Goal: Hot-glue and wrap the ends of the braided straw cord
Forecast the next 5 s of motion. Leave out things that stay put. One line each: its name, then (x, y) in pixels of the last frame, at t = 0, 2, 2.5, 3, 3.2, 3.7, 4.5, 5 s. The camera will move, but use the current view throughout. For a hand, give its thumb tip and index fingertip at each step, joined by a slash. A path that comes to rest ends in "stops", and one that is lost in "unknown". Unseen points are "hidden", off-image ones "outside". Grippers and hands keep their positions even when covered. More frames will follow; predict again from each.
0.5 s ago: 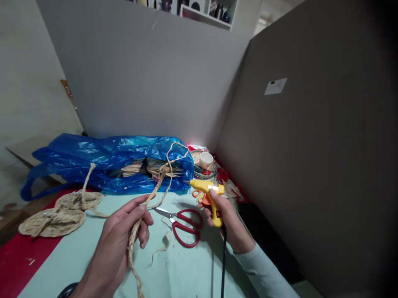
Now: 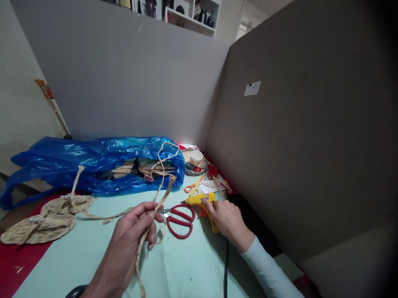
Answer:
short braided straw cord: (150, 219) (174, 220) (171, 222) (173, 221) (173, 223) (176, 219) (168, 234) (163, 233)
right hand: (203, 201)/(205, 200) (181, 210)/(178, 210) (180, 211)/(178, 214) (183, 207)/(178, 201) (177, 214)/(175, 215) (178, 210)/(178, 216) (178, 211)/(178, 217) (173, 215)/(173, 214)

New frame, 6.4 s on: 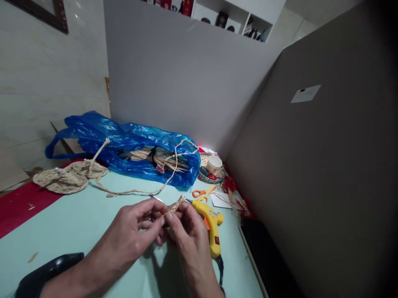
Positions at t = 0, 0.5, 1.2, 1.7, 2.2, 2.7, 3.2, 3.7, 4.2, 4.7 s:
short braided straw cord: (171, 210) (160, 234) (157, 236) (155, 237) (156, 236) (148, 244) (152, 229) (138, 214) (150, 214) (164, 224)
left hand: (170, 216)/(170, 218) (171, 213)/(174, 211) (159, 196)/(147, 211) (163, 208)/(151, 225) (165, 211)/(170, 213) (171, 224)/(163, 233) (167, 214)/(159, 223) (150, 186)/(142, 194) (160, 203)/(159, 206) (168, 223)/(172, 229)
right hand: (166, 210)/(168, 214) (177, 204)/(177, 214) (172, 209)/(173, 216) (167, 213)/(169, 220) (171, 209)/(173, 215) (165, 214)/(168, 221) (171, 207)/(166, 207) (130, 244)/(116, 274) (157, 231)/(143, 265) (180, 208)/(173, 236)

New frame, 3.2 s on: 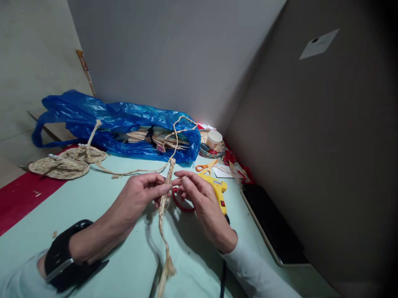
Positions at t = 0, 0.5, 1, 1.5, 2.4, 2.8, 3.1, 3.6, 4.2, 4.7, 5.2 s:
short braided straw cord: (164, 199) (148, 188) (159, 186) (175, 194) (172, 188) (164, 188) (163, 187) (163, 195) (163, 201) (165, 196) (163, 197)
left hand: (176, 185)/(169, 194) (155, 161)/(148, 170) (168, 176)/(166, 180) (178, 193)/(181, 198) (168, 176)/(173, 176) (163, 175)/(167, 175) (164, 171)/(165, 174) (164, 169)/(158, 167) (171, 177)/(161, 174) (168, 168)/(174, 169) (169, 177)/(169, 190)
right hand: (179, 178)/(174, 179) (145, 212)/(138, 238) (171, 197)/(162, 226) (188, 177)/(185, 202) (182, 182)/(179, 188) (175, 191)/(170, 195) (168, 198)/(162, 196) (202, 167)/(191, 182) (160, 198)/(160, 214) (161, 195)/(156, 217) (161, 195)/(156, 217)

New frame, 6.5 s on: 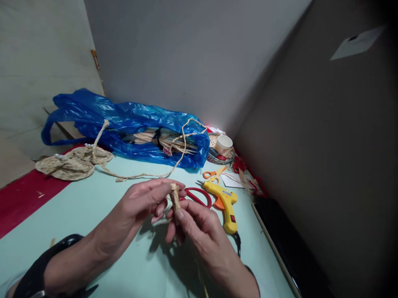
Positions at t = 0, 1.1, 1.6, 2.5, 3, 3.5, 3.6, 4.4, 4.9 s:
short braided straw cord: (176, 204) (178, 208) (182, 210) (180, 208) (180, 209) (179, 211) (179, 209) (177, 205) (181, 196)
left hand: (175, 185)/(183, 187) (185, 208)/(192, 213) (187, 211)/(192, 215) (181, 212)/(188, 214) (184, 213)/(191, 205) (181, 215)/(188, 193) (180, 212)/(187, 193) (183, 196)/(186, 194) (182, 195)/(178, 193)
right hand: (172, 207)/(165, 226) (198, 204)/(195, 217) (197, 203)/(201, 234) (184, 209)/(184, 216) (189, 200)/(186, 207) (199, 200)/(193, 200) (200, 200)/(194, 200) (210, 185)/(207, 191) (177, 218)/(184, 198)

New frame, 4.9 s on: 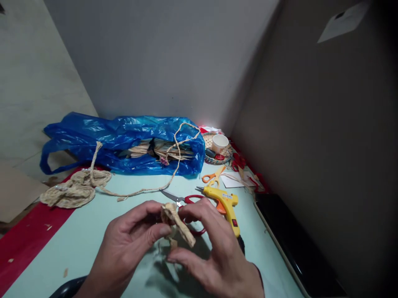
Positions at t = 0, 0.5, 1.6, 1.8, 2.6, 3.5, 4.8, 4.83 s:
short braided straw cord: (174, 219) (181, 210) (181, 227) (181, 224) (180, 223) (182, 223) (182, 218) (182, 217)
left hand: (174, 219)/(171, 217) (174, 218)/(176, 206) (179, 224)/(181, 232) (181, 223)/(179, 233) (160, 234)/(175, 225) (163, 230)/(177, 228) (181, 221)/(178, 228) (182, 221)/(178, 230)
right hand: (173, 243)/(178, 220) (203, 211)/(201, 213) (199, 204)/(198, 210) (196, 207)/(197, 213) (179, 225)/(179, 226) (176, 223)/(182, 237) (175, 215)/(183, 225) (176, 214)/(182, 226)

